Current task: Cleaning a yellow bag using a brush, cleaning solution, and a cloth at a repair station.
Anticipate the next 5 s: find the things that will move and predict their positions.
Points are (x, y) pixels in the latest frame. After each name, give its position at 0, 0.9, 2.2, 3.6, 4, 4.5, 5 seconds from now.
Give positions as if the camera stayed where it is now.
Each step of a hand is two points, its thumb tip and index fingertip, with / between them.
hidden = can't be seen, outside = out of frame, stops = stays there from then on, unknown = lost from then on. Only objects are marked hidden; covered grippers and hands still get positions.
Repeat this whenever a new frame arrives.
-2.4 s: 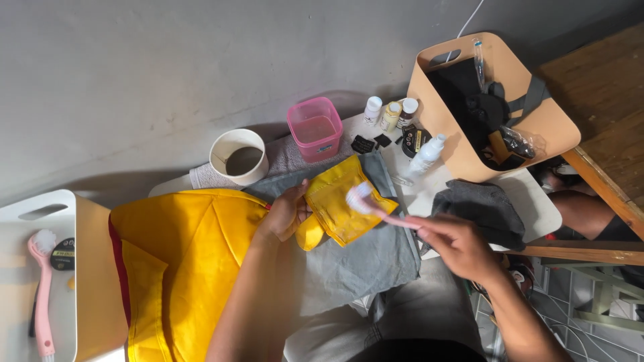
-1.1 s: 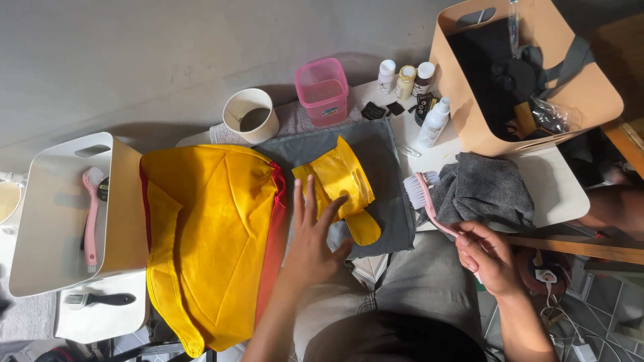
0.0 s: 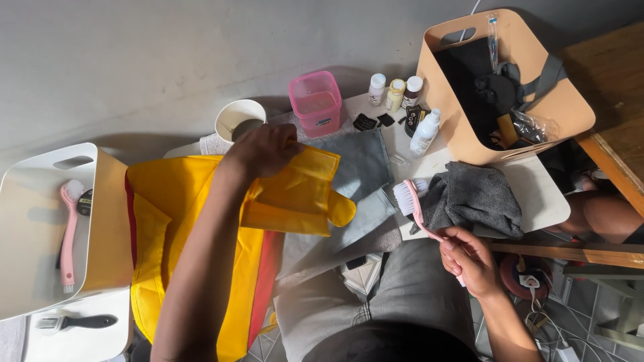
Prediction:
small yellow pouch with flap: (292, 191) (316, 211) (289, 205) stops
pink long-handled brush: (431, 233) (470, 210) (370, 105) (375, 173) (380, 209) (373, 204) (381, 215)
left hand: (300, 146)/(290, 151) (319, 164)/(316, 162) (353, 235)/(339, 209) (366, 243)/(349, 215) stops
right hand: (446, 244)/(436, 237) (433, 227)/(438, 238) (387, 114)/(374, 101) (397, 177)/(385, 169) (395, 217)/(382, 215) (385, 210)/(377, 207) (399, 216)/(385, 215)

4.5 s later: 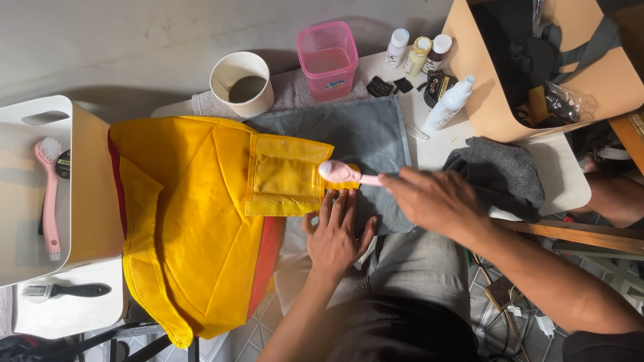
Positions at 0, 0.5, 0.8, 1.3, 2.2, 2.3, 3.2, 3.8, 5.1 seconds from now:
pink long-handled brush: (382, 181) (390, 194) (388, 182) (397, 180) (403, 180) (397, 188) (395, 179) (392, 188) (396, 157)
white spray bottle: (449, 106) (449, 106) (449, 106) (449, 106) (449, 106) (449, 106) (449, 106) (449, 106) (424, 176)
right hand: (396, 188)/(386, 184) (410, 195)/(394, 193) (402, 192)/(393, 190) (412, 185)/(407, 183) (415, 182)/(412, 185) (411, 190)/(409, 190) (409, 183)/(403, 184) (410, 185)/(401, 182) (424, 171)/(443, 139)

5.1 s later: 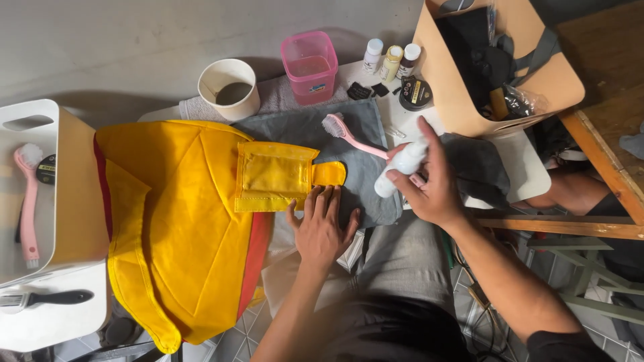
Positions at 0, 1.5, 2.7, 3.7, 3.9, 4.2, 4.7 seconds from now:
pink long-handled brush: (374, 151) (374, 151) (377, 176) (374, 173) (378, 176) (375, 189) (368, 183)
white spray bottle: (401, 167) (412, 114) (408, 105) stops
right hand: (401, 162)/(416, 131) (392, 116)/(406, 86) (398, 191)/(386, 184) (392, 188)/(382, 185) (397, 190)/(392, 188) (396, 194)/(393, 193) (389, 191)/(385, 190)

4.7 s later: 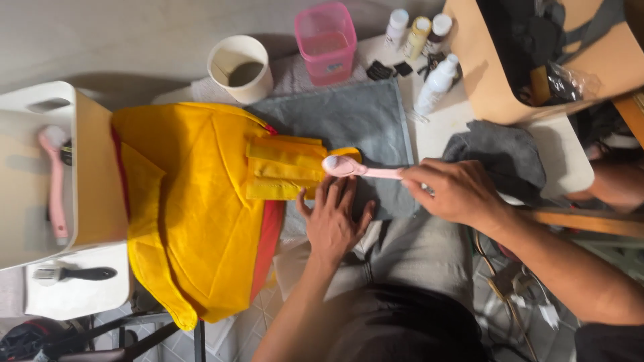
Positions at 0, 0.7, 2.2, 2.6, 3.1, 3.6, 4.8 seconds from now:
pink long-handled brush: (386, 173) (383, 176) (392, 176) (394, 173) (392, 162) (387, 173) (359, 42)
dark gray cloth: (497, 159) (497, 159) (497, 159) (497, 159) (497, 159) (497, 159) (470, 173)
left hand: (370, 205)/(355, 180) (370, 207)/(357, 181) (371, 206)/(356, 179) (371, 207)/(356, 179) (371, 208)/(357, 180) (372, 207)/(356, 180) (326, 171)/(323, 149)
right hand: (409, 181)/(404, 180) (412, 182)/(408, 181) (422, 181)/(415, 179) (423, 176)/(416, 170) (412, 178)/(406, 173) (411, 175)/(405, 171) (493, 168)/(501, 160)

